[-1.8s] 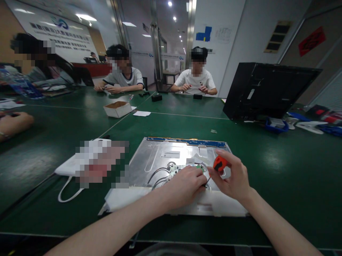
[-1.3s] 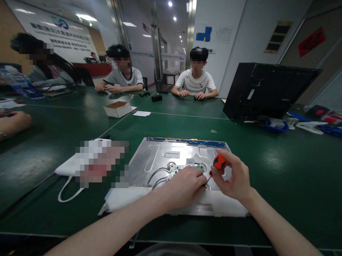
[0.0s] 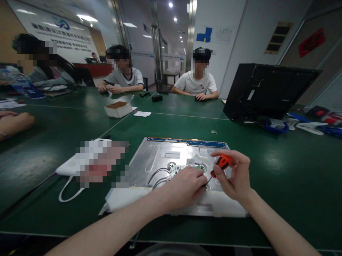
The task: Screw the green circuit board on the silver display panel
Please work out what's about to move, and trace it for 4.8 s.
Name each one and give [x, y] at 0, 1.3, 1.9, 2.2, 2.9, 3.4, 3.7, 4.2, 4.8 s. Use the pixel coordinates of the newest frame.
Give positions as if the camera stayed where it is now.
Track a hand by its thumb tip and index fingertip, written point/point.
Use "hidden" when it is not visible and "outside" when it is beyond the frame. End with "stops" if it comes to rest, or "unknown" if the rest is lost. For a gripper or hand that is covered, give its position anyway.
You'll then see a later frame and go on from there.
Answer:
orange and black screwdriver: [220, 165] [219, 166] [213, 163] [222, 166] [221, 166] [217, 165] [218, 166] [217, 164] [224, 166]
right hand: [215, 167]/[222, 155] [214, 169]/[221, 155] [219, 164]/[214, 151] [212, 167]/[225, 156] [217, 167]/[223, 155] [217, 166]/[215, 154] [215, 168]/[220, 154] [215, 167]/[217, 153] [214, 166]/[226, 155]

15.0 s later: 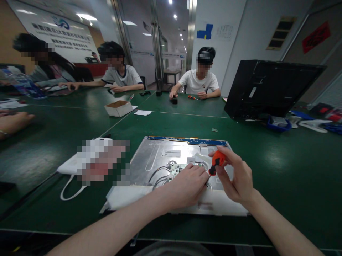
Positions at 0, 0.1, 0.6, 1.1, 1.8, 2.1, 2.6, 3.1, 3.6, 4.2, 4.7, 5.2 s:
right hand: [219, 168]/[217, 149] [218, 169]/[217, 149] [219, 169]/[217, 150] [215, 167]/[216, 149] [216, 166]/[214, 149] [218, 167]/[216, 149] [217, 167]/[216, 150] [215, 167]/[216, 151] [219, 168]/[216, 149] [218, 166]/[212, 152] [217, 169]/[220, 155] [216, 168]/[215, 154]

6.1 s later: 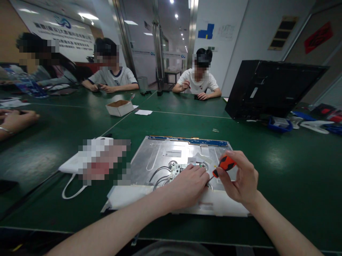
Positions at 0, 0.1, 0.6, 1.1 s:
orange and black screwdriver: [223, 166] [225, 165] [239, 168] [227, 193]
left hand: [206, 188]/[207, 184] [205, 189]/[207, 183] [164, 175]/[166, 165] [139, 196]/[146, 178]
right hand: [219, 170]/[225, 153] [221, 168]/[228, 151] [234, 169]/[230, 163] [224, 188]/[219, 182]

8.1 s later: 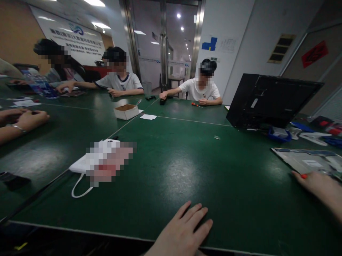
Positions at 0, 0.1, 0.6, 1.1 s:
orange and black screwdriver: hidden [292, 178] [199, 216] hidden
silver display panel with green circuit board: hidden [313, 168] [251, 189] [209, 194]
left hand: outside/[217, 224] outside/[212, 219] [184, 196]/[186, 177] [173, 184]/[170, 169]

